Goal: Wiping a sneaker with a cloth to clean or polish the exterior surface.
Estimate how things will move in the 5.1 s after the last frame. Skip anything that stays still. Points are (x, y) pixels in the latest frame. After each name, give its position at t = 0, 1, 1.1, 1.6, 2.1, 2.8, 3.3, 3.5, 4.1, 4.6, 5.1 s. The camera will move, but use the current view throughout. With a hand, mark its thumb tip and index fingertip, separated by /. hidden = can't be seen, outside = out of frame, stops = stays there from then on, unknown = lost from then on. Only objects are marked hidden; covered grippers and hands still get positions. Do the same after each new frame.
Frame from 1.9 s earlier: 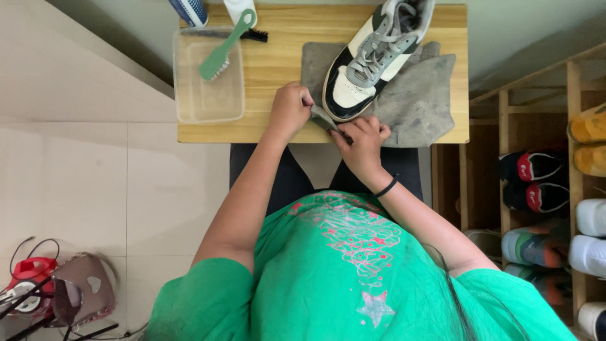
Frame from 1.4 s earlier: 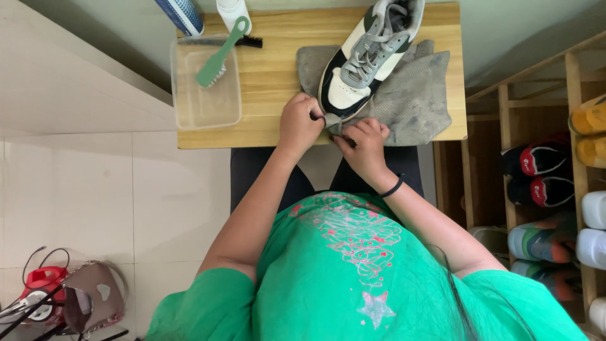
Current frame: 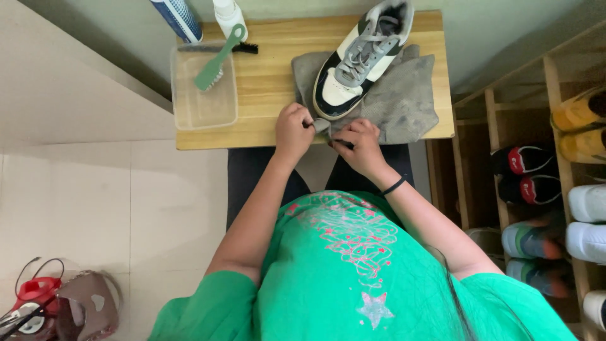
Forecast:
black, white and grey sneaker: (362, 60) (362, 75) (364, 80) (370, 87) (372, 87) (373, 87) (372, 84) (370, 89) (378, 78) (336, 72) (339, 74)
grey cleaning cloth: (390, 102) (357, 116) (354, 119) (341, 113) (339, 112) (340, 114) (339, 111) (352, 122) (332, 108) (367, 123) (365, 126)
left hand: (310, 127)/(307, 125) (287, 125)/(292, 123) (289, 121)/(293, 120) (297, 101)/(296, 99) (294, 105)/(293, 101) (297, 101)/(297, 99) (295, 97)/(296, 95) (289, 109)/(297, 108) (287, 128)/(293, 104) (289, 132)/(301, 115) (290, 131)/(303, 124)
right hand: (334, 144)/(335, 138) (375, 82)/(398, 66) (377, 93)/(401, 85) (379, 111)/(400, 99) (379, 112)/(401, 99) (379, 110)/(401, 97) (376, 106)/(399, 95) (420, 79)/(415, 51) (408, 66)/(404, 74) (346, 89)/(369, 68) (362, 74)/(354, 43)

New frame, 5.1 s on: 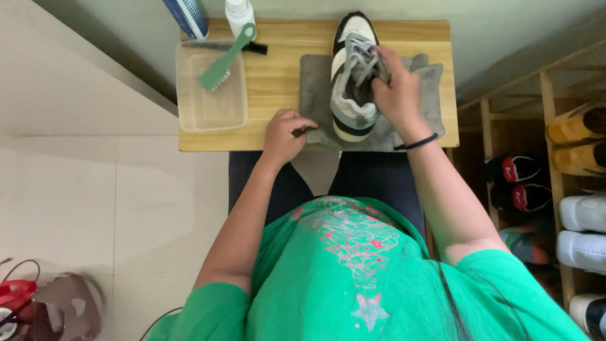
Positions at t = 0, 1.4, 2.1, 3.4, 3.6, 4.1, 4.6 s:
black, white and grey sneaker: (355, 78) (386, 70) stops
grey cleaning cloth: (381, 133) (391, 125) (389, 123) (377, 136) (372, 133) (367, 137) (379, 139)
left hand: (302, 134)/(317, 127) (330, 122)/(331, 85) (319, 125)/(315, 93) (344, 120)/(331, 80) (351, 118)/(337, 78) (351, 122)/(339, 85) (366, 114)/(372, 82)
right hand: (382, 80)/(377, 48) (423, 99)/(438, 92) (433, 95)/(435, 95) (387, 129)/(403, 105) (369, 139)/(405, 104) (370, 131)/(386, 130) (400, 129)/(399, 116)

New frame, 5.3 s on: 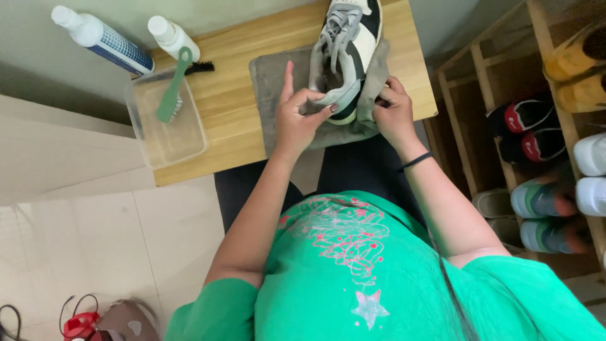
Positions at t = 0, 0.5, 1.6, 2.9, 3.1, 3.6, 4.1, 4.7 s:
black, white and grey sneaker: (346, 55) (346, 53) (338, 53) (328, 57) (328, 57) (328, 57) (316, 57) (359, 45)
grey cleaning cloth: (348, 131) (355, 130) (350, 127) (313, 109) (309, 115) (307, 126) (297, 124) (306, 115)
left hand: (334, 106)/(326, 103) (326, 106)/(315, 96) (309, 99)/(297, 94) (275, 81)/(273, 80) (260, 74)/(256, 76) (254, 92)/(244, 88) (257, 97)/(252, 84) (276, 82)/(272, 51)
right hand: (377, 108)/(364, 93) (368, 82)/(370, 77) (348, 84)/(349, 82) (405, 58)/(403, 61) (403, 52)/(402, 57) (358, 45)/(375, 56) (346, 55)/(360, 70) (357, 44)/(384, 71)

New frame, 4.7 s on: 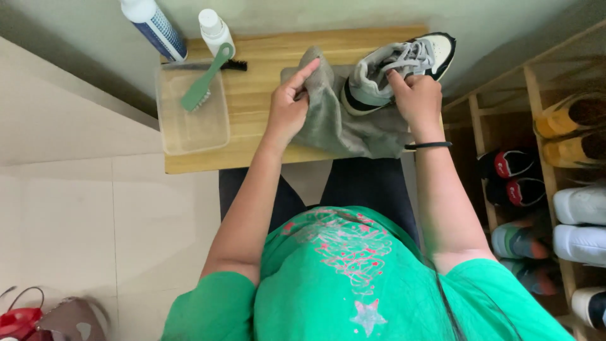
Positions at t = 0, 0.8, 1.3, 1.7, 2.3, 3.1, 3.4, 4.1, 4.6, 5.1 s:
black, white and grey sneaker: (398, 72) (409, 66) (409, 66) (409, 66) (409, 66) (364, 57) (345, 65) (334, 79) stops
grey cleaning cloth: (339, 125) (368, 129) (360, 123) (363, 126) (357, 116) (374, 135) (370, 133) (365, 140) (367, 135) (365, 133)
left hand: (317, 90)/(319, 61) (361, 83)/(376, 87) (336, 65)/(330, 43) (354, 70)/(352, 73) (370, 71)/(354, 53) (318, 97)/(321, 96) (298, 111)/(302, 110) (304, 100)/(301, 88) (301, 95)/(305, 93) (277, 122)/(273, 101)
right hand: (390, 71)/(413, 99) (406, 112)/(404, 118) (400, 111)/(405, 111) (400, 112)/(408, 115) (401, 109)/(404, 112) (399, 108)/(399, 110) (392, 109)/(399, 112) (382, 106)/(384, 112) stops

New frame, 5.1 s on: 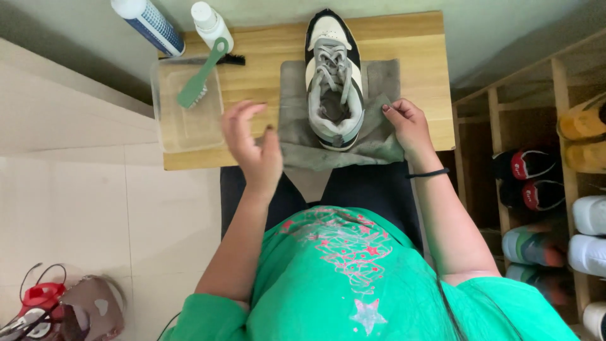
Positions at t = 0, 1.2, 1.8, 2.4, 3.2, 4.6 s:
black, white and grey sneaker: (333, 81) (254, 77) (326, 82) (324, 88) (350, 73) (348, 75)
grey cleaning cloth: (367, 134) (343, 111) (385, 97) (386, 96) (411, 82) (386, 92)
left hand: (268, 127)/(263, 106) (246, 139)/(239, 139) (326, 138)/(326, 135) (303, 101)/(287, 70) (377, 131)/(363, 92) (372, 126)/(357, 88)
right hand: (385, 106)/(385, 111) (373, 80)/(398, 82) (440, 57)/(438, 61) (435, 72)/(449, 64) (370, 69)/(373, 38) (400, 70)/(385, 42)

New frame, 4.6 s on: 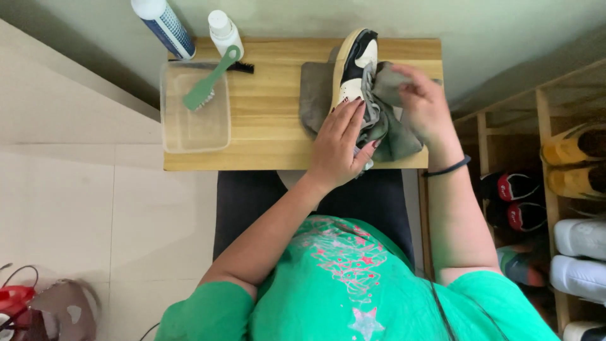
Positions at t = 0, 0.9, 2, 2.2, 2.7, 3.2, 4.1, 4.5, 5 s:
black, white and grey sneaker: (356, 91) (355, 90) (366, 95) (363, 94) (360, 93) (363, 94) (377, 98) (373, 97) (371, 92)
grey cleaning cloth: (390, 110) (397, 92) (396, 102) (401, 108) (396, 107) (394, 94) (408, 92) (404, 92) (403, 98)
left hand: (377, 141)/(364, 104) (361, 142)/(353, 97) (365, 144)/(379, 123) (364, 144)/(377, 122) (362, 144)/(373, 121) (364, 146)/(376, 125) (380, 152)/(388, 137) (376, 152)/(385, 132) (373, 150)/(381, 128)
right hand: (405, 90)/(392, 64) (383, 101)/(370, 90) (407, 114)/(402, 99) (422, 101)/(427, 81) (415, 104)/(413, 86) (401, 93)/(396, 68) (403, 107)/(385, 100) (401, 107)/(391, 90) (417, 114)/(408, 91)

